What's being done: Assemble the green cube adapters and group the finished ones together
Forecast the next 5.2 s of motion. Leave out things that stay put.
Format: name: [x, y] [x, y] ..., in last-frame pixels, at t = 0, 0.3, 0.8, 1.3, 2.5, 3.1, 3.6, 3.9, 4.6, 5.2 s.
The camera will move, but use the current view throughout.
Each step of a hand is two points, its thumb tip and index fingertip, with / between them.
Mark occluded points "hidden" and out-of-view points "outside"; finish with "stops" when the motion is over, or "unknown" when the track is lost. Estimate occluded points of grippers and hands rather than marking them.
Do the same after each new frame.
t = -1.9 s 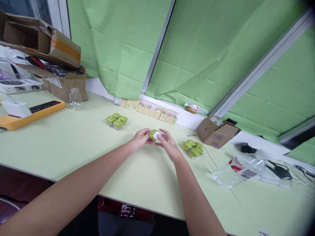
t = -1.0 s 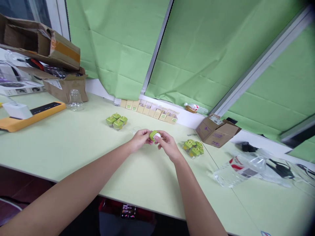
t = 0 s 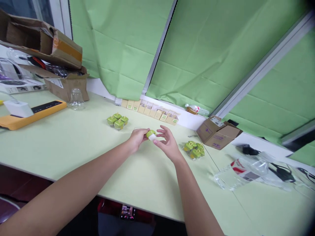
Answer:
green cube adapter: [152, 135] [151, 134] [153, 134] [149, 133] [153, 136] [154, 145] [155, 144] [161, 140] [164, 140] [166, 139]
left hand: [150, 129]/[151, 130] [150, 129]/[150, 130] [151, 129]/[152, 130] [149, 128]/[150, 129] [152, 130]/[153, 132] [155, 139]/[154, 139] [158, 136]/[157, 137] [161, 140]/[158, 135] [159, 143]/[157, 135] [157, 141]/[156, 136]
right hand: [157, 140]/[162, 127] [160, 136]/[162, 130] [160, 137]/[165, 127] [158, 137]/[162, 130] [166, 133]/[161, 131] [155, 140]/[155, 141] [157, 139]/[156, 140] [163, 134]/[162, 137] [166, 134]/[167, 136] [167, 134]/[167, 136]

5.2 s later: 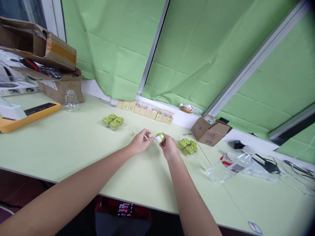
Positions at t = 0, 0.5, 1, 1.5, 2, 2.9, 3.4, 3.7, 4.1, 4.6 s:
clear plastic cover: [133, 133] [133, 133] [133, 133] [133, 133] [133, 133] [149, 142] [151, 142] [155, 142] [152, 143] [152, 146]
left hand: [152, 139]/[151, 135] [155, 141]/[150, 135] [153, 137]/[148, 133] [151, 139]/[148, 133] [147, 137]/[147, 134] [147, 146]/[155, 138] [153, 149]/[153, 133] [157, 151]/[157, 136] [154, 153]/[155, 134] [152, 155]/[155, 142]

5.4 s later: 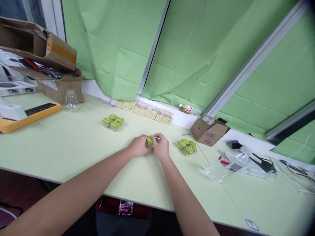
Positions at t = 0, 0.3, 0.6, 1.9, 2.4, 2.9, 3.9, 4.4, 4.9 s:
green cube adapter: [149, 142] [148, 142] [148, 141] [182, 143] hidden hidden hidden hidden hidden
green cube adapter: [115, 125] [115, 125] [115, 125] [115, 125] [114, 125] [143, 139] [159, 140] [152, 142] [150, 145]
clear plastic cover: hidden hidden hidden hidden hidden [142, 143] [136, 132] [133, 133] [133, 133]
white adapter insert: hidden hidden hidden hidden hidden hidden [157, 141] [152, 146] [152, 150]
left hand: [153, 149]/[148, 144] [152, 147]/[150, 140] [152, 145]/[152, 141] [151, 144]/[150, 141] [131, 124]/[134, 119] [144, 135]/[148, 132] [137, 134]/[136, 126] [153, 148]/[157, 139] [152, 155]/[157, 142]
right hand: [152, 136]/[153, 138] [150, 138]/[151, 140] [150, 139]/[150, 140] [182, 147]/[181, 146] [169, 137]/[168, 136] [154, 138]/[153, 137] [160, 134]/[160, 136] [151, 142]/[149, 141] [149, 147]/[148, 148]

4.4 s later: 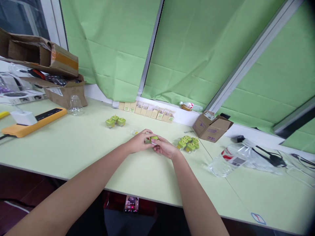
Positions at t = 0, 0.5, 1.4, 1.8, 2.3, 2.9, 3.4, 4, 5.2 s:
left hand: [154, 146]/[158, 137] [153, 152]/[159, 139] [151, 148]/[157, 139] [154, 144]/[153, 137] [152, 144]/[153, 135] [154, 145]/[157, 136] [155, 145]/[157, 137] [152, 143]/[157, 135] [152, 144]/[157, 137]
right hand: [152, 140]/[151, 139] [150, 145]/[150, 146] [152, 144]/[151, 144] [155, 140]/[154, 142] stops

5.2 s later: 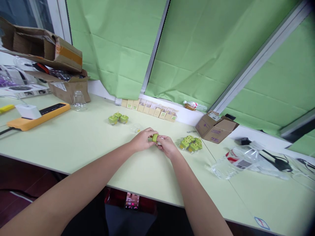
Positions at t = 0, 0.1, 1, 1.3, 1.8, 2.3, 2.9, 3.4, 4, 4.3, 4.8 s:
green cube adapter: [155, 138] [155, 137] [146, 133] [147, 136] [147, 137] [147, 137] [148, 138] [148, 136] [149, 137] stops
white adapter insert: [158, 144] [159, 143] [161, 142] [161, 142] [162, 137] [168, 136] [163, 139] [165, 140] [169, 141] stops
left hand: [155, 143]/[160, 135] [156, 142]/[160, 135] [147, 138]/[149, 129] [148, 140]/[149, 135] [149, 140]/[151, 132] [149, 141]/[152, 132] [152, 143]/[155, 134] [151, 140]/[153, 132] [150, 142]/[154, 134] [152, 142]/[157, 138] [150, 141]/[159, 135]
right hand: [154, 139]/[156, 139] [154, 138]/[156, 139] [160, 143]/[158, 143] [159, 143]/[156, 142] [161, 133]/[160, 138] [165, 138]/[168, 133] [161, 140]/[161, 135] [159, 137]/[156, 138] [162, 131]/[160, 127] [154, 137]/[150, 137] [153, 138]/[150, 138]

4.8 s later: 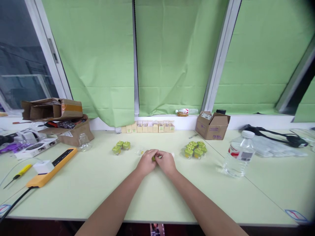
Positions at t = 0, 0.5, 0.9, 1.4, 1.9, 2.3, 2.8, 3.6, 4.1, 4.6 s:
left hand: [154, 161]/[160, 152] [154, 161]/[161, 155] [154, 161]/[162, 155] [153, 158]/[158, 149] [154, 159]/[160, 151] [155, 159]/[161, 150] [158, 161]/[163, 152] [158, 155]/[156, 156] [156, 154]/[157, 153] [156, 152]/[156, 153]
right hand: [156, 156]/[154, 157] [157, 158]/[155, 160] [157, 158]/[156, 161] [155, 154]/[152, 153] [156, 154]/[153, 156] [155, 153]/[157, 155] [155, 155]/[157, 155] [156, 153]/[158, 154] [156, 153]/[157, 153] [155, 152]/[157, 151]

